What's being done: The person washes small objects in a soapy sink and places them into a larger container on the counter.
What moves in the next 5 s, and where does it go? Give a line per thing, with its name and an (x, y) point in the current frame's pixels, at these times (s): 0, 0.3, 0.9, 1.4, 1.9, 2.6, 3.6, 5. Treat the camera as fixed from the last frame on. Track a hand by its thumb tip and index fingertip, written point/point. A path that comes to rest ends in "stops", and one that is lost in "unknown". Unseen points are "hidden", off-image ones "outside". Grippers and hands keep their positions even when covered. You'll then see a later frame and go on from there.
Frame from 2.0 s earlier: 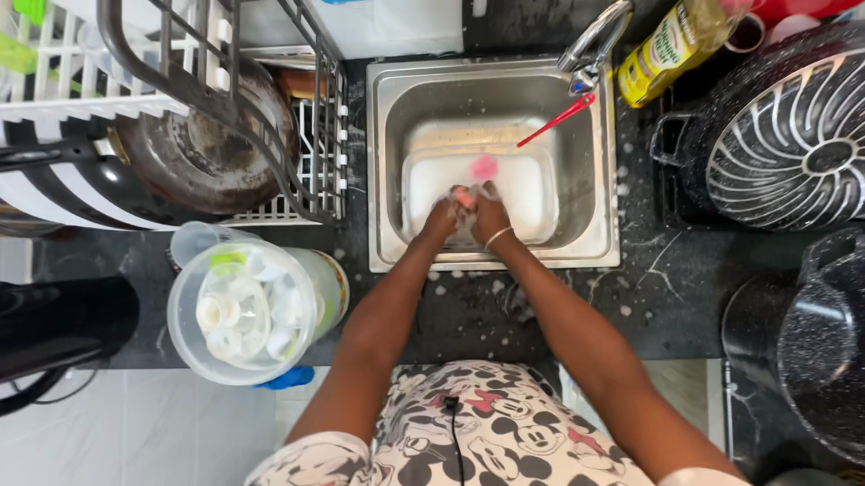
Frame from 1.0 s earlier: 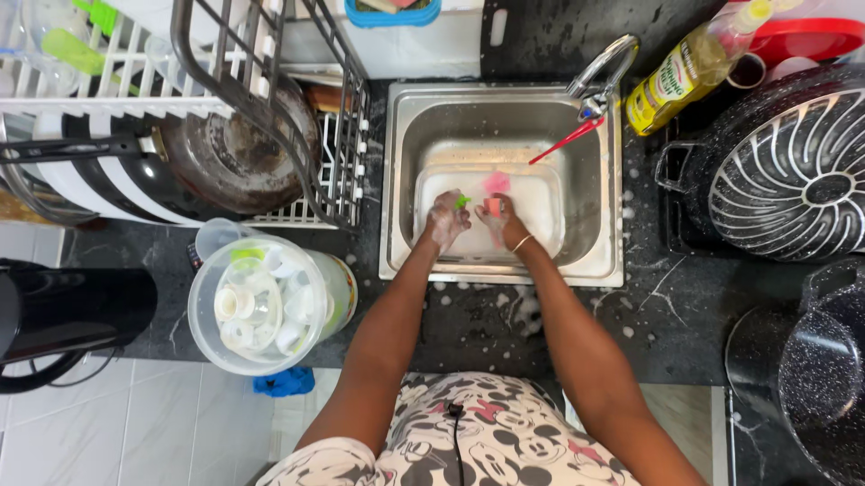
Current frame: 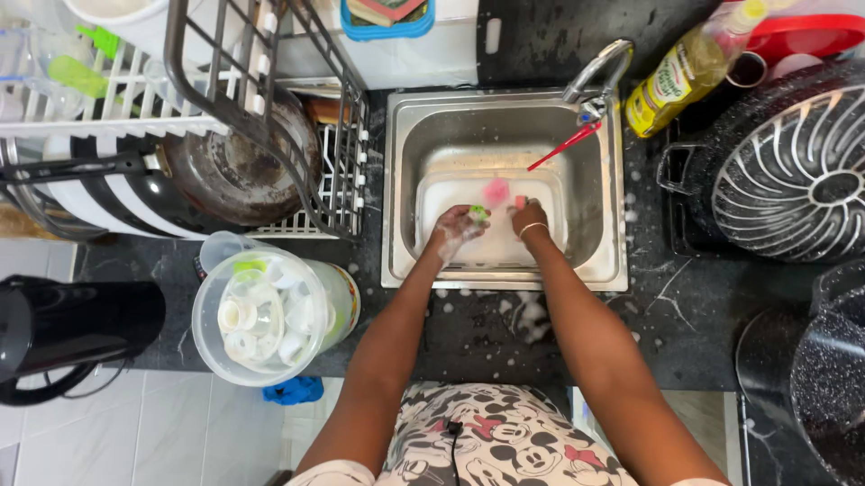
pink sponge: (520, 204) (504, 220) (468, 216) (472, 219) (508, 229) (495, 204) (490, 204) (503, 208)
right hand: (511, 207)/(520, 206) (500, 219)/(522, 204) (487, 221)/(470, 208) (480, 208)/(472, 212) (510, 225)/(512, 227) (500, 212)/(492, 198) (500, 220)/(489, 204) (502, 211)/(509, 208)

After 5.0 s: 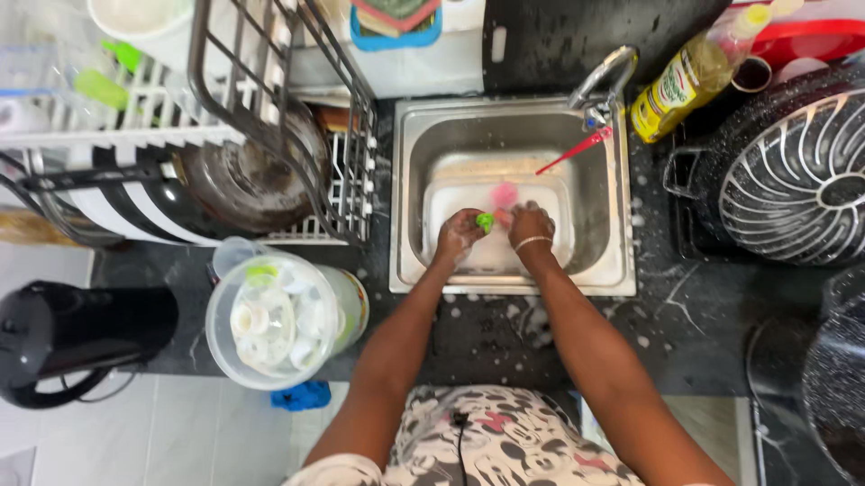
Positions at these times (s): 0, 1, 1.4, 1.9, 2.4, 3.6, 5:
small bright green bottle part: (485, 221) (478, 215) (475, 212) (469, 214) hidden hidden (478, 225)
pink sponge: (504, 217) (483, 219) (481, 222) (478, 225) (472, 220) (466, 247) (515, 228)
left hand: (478, 225)/(479, 213) (467, 216)/(468, 217) (469, 214)/(474, 202) (464, 211)/(469, 207) (460, 214)/(466, 204) (467, 222)/(474, 210) (480, 235)/(481, 219)
right hand: (503, 220)/(511, 216) (497, 225)/(491, 211) (515, 235)/(522, 230) (480, 220)/(477, 209) (481, 215)/(480, 215) (479, 224)/(484, 225) (506, 214)/(502, 212)

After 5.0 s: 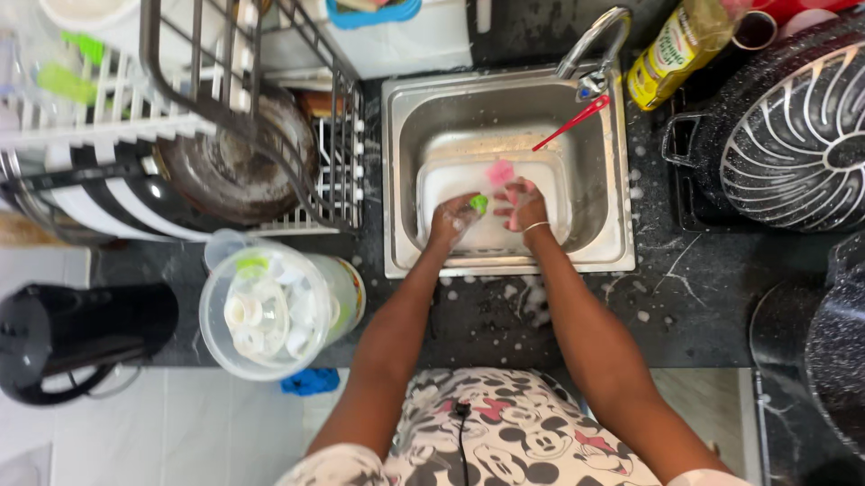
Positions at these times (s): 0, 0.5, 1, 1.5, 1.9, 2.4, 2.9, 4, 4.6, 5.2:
small bright green bottle part: (478, 204) (485, 220) (454, 190) (447, 189) (451, 193) (461, 205) (458, 191) (456, 195) (446, 184) (448, 186)
pink sponge: (515, 207) (495, 218) (474, 232) stops
thin wire cleaning brush: hidden hidden hidden hidden hidden (505, 215) (492, 215) (491, 220) (485, 208) (486, 210)
left hand: (480, 214)/(482, 197) (489, 230)/(500, 211) (465, 194)/(458, 187) (432, 179)/(455, 187) (440, 191)/(458, 195) (450, 194)/(468, 199) (449, 173)/(466, 177) (447, 171)/(455, 182) (434, 168)/(456, 174) (436, 169)/(456, 175)
right hand: (507, 191)/(503, 189) (508, 188)/(501, 203) (520, 214)/(517, 205) (511, 222)/(513, 217) (526, 211)/(527, 209) (534, 235)/(536, 232) (512, 239)/(503, 212) (519, 249)/(511, 223) (514, 239)/(503, 215) (515, 243)/(504, 216)

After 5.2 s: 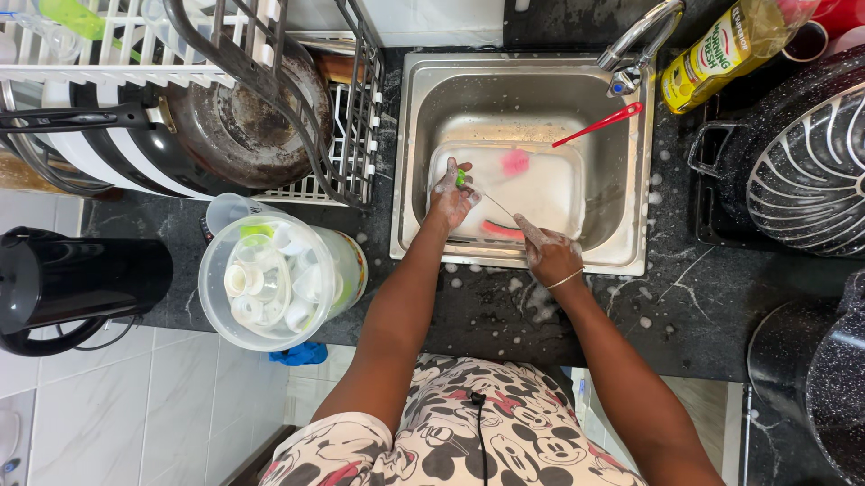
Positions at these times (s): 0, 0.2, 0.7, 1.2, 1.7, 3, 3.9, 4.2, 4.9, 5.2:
small bright green bottle part: (461, 178) (462, 178) (467, 181) (462, 178) (467, 172) (462, 179) (505, 200) (470, 199) (365, 231) (284, 255)
thin wire cleaning brush: (500, 207) (500, 207) (496, 215) (492, 213) (495, 211) (509, 203) (541, 200) (524, 192) (526, 183) hidden
left hand: (450, 160)/(470, 167) (453, 159)/(471, 167) (462, 164)/(477, 173) (455, 163)/(467, 172) (457, 167)/(461, 159) (481, 178)/(457, 167) (505, 208)/(513, 195) (463, 204)/(468, 197) (344, 201)/(327, 190) (491, 197)/(491, 196)
right hand: (527, 242)/(518, 214) (526, 244)/(516, 216) (518, 243)/(510, 219) (507, 236)/(512, 237) (516, 244)/(515, 234) (536, 232)/(539, 226) (547, 214)/(549, 220) (538, 215)/(540, 215) (539, 206)/(538, 204) (551, 228)/(553, 226)

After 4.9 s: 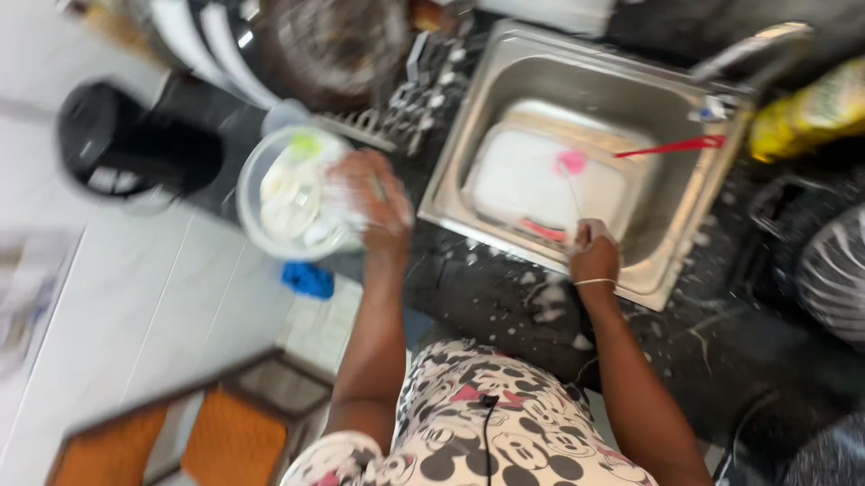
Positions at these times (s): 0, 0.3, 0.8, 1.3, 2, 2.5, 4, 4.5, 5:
small bright green bottle part: (404, 202) (327, 199) stops
thin wire cleaning brush: (576, 203) hidden hidden hidden hidden hidden (533, 227) (531, 217) (529, 208)
pale green vent tube: hidden hidden hidden hidden (495, 227) (510, 215) (513, 198) (527, 214) (520, 193)
left hand: (403, 166)/(391, 152) (534, 210)/(534, 209) (543, 226)/(548, 225) (504, 220)/(503, 221) (508, 219)/(513, 217) (514, 209)/(519, 209) (506, 199)/(521, 190) (521, 214)/(534, 210) (489, 166)/(491, 146)
right hand: (582, 228)/(582, 227) (586, 256)/(588, 255) (570, 237)/(581, 241) (542, 246)/(548, 248) (533, 238)/(548, 243) (543, 240)/(556, 241) (562, 262)/(551, 245) (538, 235)/(533, 229) (538, 224)/(536, 218)

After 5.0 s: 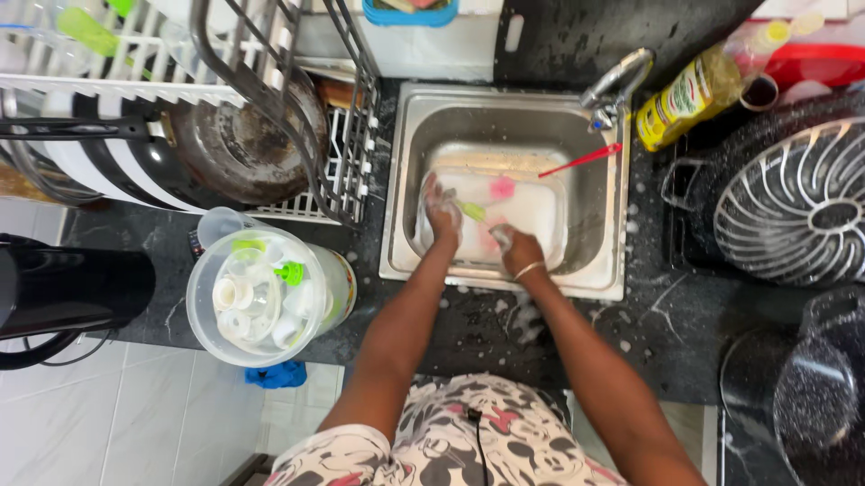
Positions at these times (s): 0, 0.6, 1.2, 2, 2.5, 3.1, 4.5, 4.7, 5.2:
thin wire cleaning brush: (485, 224) (475, 226) (478, 230) (483, 228) (511, 227) (494, 214) (490, 204) (491, 211) hidden
pale green vent tube: (472, 211) (449, 189) (456, 194) (434, 189) hidden hidden hidden (460, 223) (471, 217)
left hand: (436, 193)/(432, 174) (446, 181)/(450, 176) (444, 189)/(454, 185) (428, 180)/(434, 176) (465, 184)/(471, 190) (470, 183)/(474, 190) (470, 176)/(476, 185) (465, 181)/(466, 192) (463, 206)/(463, 211)
right hand: (498, 237)/(494, 231) (489, 249)/(491, 244) (492, 253)/(491, 244) (520, 270)/(521, 249) (538, 262)/(532, 246) (518, 235)/(506, 222) (507, 220)/(496, 208) (527, 235)/(512, 223) (529, 250)/(523, 248)

